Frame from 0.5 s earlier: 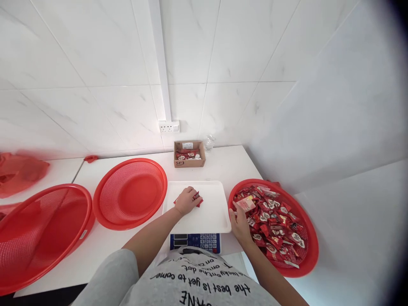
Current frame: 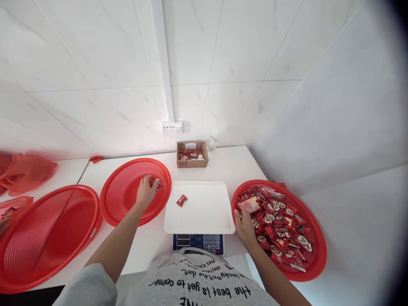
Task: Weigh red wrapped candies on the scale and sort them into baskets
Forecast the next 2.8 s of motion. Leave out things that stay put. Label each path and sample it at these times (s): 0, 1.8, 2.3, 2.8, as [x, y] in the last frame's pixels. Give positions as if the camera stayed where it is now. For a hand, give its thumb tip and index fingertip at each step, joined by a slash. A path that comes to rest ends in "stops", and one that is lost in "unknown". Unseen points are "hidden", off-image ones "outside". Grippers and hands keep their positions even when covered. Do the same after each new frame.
clear plastic water bottle: [212, 143] [212, 135] [225, 140] [238, 211]
handful of red wrapped candies: [156, 183] [142, 191] stops
right hand: [236, 211]/[236, 203] [210, 140]/[219, 136] [227, 144]/[232, 142] [234, 220]/[214, 196]

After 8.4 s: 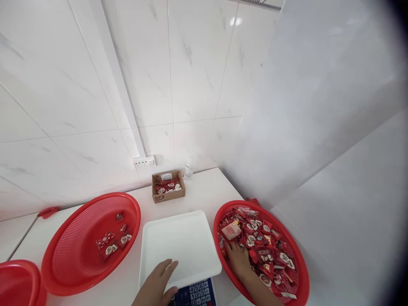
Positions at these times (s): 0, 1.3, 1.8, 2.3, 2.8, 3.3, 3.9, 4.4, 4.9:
dark red wrapped candy: hidden [174, 266] [171, 260] [169, 253] [166, 248] [160, 241] [167, 250] stops
orange-red wrapped candy: hidden [194, 239] [194, 239] [181, 240] [179, 245] [178, 254] [181, 262] stops
red and white wrapped candy: hidden hidden hidden hidden [195, 238] [170, 229] stops
left hand: [172, 289]/[178, 263] [169, 290]/[172, 262] [184, 254]/[188, 238] [180, 263]/[188, 246] [163, 261]/[168, 245] [179, 269]/[181, 249] [175, 277]/[175, 257] [172, 276]/[173, 258] [170, 277]/[171, 260]
right hand: [229, 253]/[224, 242] [210, 245]/[208, 239] [239, 275]/[236, 256] [238, 257]/[232, 258] [204, 239]/[198, 230] [233, 268]/[228, 258] [226, 259]/[225, 239] [226, 262]/[222, 250] unknown

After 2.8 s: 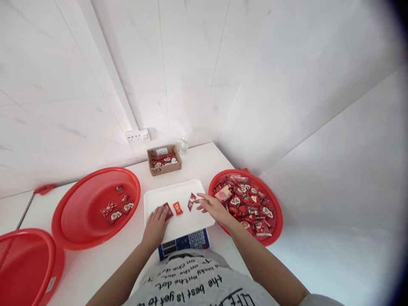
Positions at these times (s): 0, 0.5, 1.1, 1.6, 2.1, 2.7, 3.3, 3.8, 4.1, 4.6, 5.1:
red plastic mesh basket: [96, 207] [96, 207] [96, 207] [96, 207] [96, 207] [96, 207] [96, 207] [96, 207] [96, 207] [96, 207] [101, 222]
orange-red wrapped candy: [178, 208] [178, 215] [181, 221] stops
red and white wrapped candy: [192, 201] [169, 196] stops
red and black wrapped candy: hidden hidden hidden hidden hidden hidden hidden [197, 201] [203, 207] [192, 213] [192, 213]
left hand: [165, 221]/[168, 209] [179, 225]/[180, 211] [176, 231]/[176, 217] [174, 231]/[174, 218] [172, 231]/[172, 219] [172, 231]/[173, 220] [172, 232]/[173, 220] [172, 235]/[173, 222] [172, 234]/[173, 220] [167, 215]/[161, 201] [65, 255]/[39, 260]
right hand: [201, 200]/[195, 195] [224, 221]/[220, 215] [219, 216]/[218, 202] [219, 218]/[215, 210] unknown

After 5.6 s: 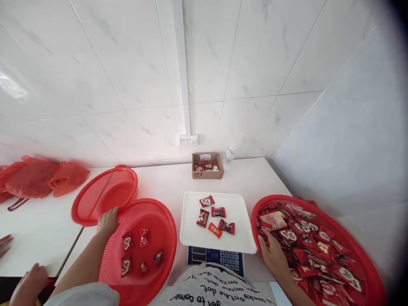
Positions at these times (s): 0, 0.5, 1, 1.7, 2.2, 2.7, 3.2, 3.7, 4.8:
red plastic mesh basket: [135, 253] [95, 252] [86, 249] [98, 227] stops
red plastic mesh basket: [105, 196] [151, 180] stops
orange-red wrapped candy: [215, 229] [215, 229] [215, 229] [215, 229] [219, 217] [220, 218] [220, 226] [220, 226] [170, 188]
red and white wrapped candy: [207, 201] [207, 201] [207, 201] [208, 200] [215, 207] [203, 198] [193, 190] [169, 188] [151, 194]
red and black wrapped candy: [219, 212] [219, 212] [219, 212] [219, 212] [225, 216] [229, 220] [229, 220] [229, 220] [172, 185]
red and black wrapped candy: [227, 227] [227, 227] [227, 227] [227, 227] [227, 227] [227, 227] [227, 227] [227, 227] [172, 187]
left hand: [117, 217]/[120, 206] [137, 208]/[138, 198] [132, 225]/[132, 206] [219, 232]/[214, 203] [222, 224]/[220, 209] [219, 220]/[214, 214] [194, 196]/[193, 199] [176, 188]/[171, 181] [173, 189]/[168, 184]

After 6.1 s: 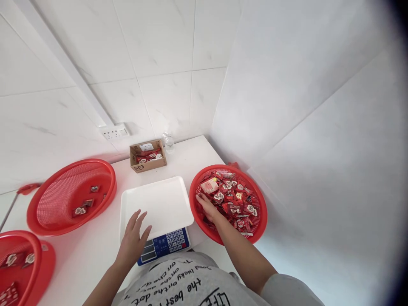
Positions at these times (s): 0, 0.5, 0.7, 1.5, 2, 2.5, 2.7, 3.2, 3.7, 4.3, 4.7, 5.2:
red polka-dot wrapped candy: hidden [206, 198] [204, 193] [152, 202] [152, 203] [152, 202] [152, 202] [152, 203] [152, 203] [150, 203] stops
pink and yellow packet: [209, 185] [209, 185] [209, 185] [209, 185] [207, 188] [219, 198] [227, 204] [223, 211] stops
handful of red wrapped candies: hidden hidden hidden hidden hidden hidden hidden hidden hidden [201, 194] [168, 206] [172, 209]
left hand: [148, 225]/[146, 213] [154, 223]/[153, 212] [155, 223]/[155, 210] [163, 218]/[167, 206] [163, 217]/[167, 206] [162, 217]/[167, 206] [163, 217]/[167, 206] [163, 218]/[167, 207] [163, 218]/[167, 206] [162, 218]/[161, 202] [159, 221]/[154, 205] [170, 225]/[171, 208]
right hand: [196, 195]/[194, 192] [201, 200]/[201, 199] [198, 197]/[198, 197] [223, 197]/[227, 187] [208, 194]/[208, 186] unknown

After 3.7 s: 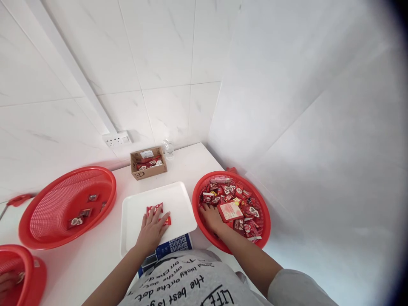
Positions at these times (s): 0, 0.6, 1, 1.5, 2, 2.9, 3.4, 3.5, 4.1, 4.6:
orange-red wrapped candy: [168, 220] [165, 222] [164, 222] [172, 225] [168, 230] [162, 229] [162, 229] [162, 229] [151, 224] [154, 223]
handful of red wrapped candies: hidden [204, 198] [172, 211] [175, 214] [173, 216] [166, 217] stops
left hand: [166, 224]/[169, 213] [165, 224]/[164, 208] [162, 228]/[157, 211] [173, 231]/[174, 214] [169, 233]/[172, 220] [159, 227]/[153, 210] [159, 226]/[153, 209] [158, 226]/[152, 210] [149, 227]/[150, 214] [159, 223]/[154, 209]
right hand: [205, 218]/[198, 208] [201, 201]/[201, 194] [179, 209]/[177, 200] [181, 218]/[177, 206] [180, 228]/[173, 216] [170, 214]/[163, 201] [174, 225]/[165, 207] [174, 223]/[165, 207] [171, 221]/[164, 206] [169, 221]/[164, 206]

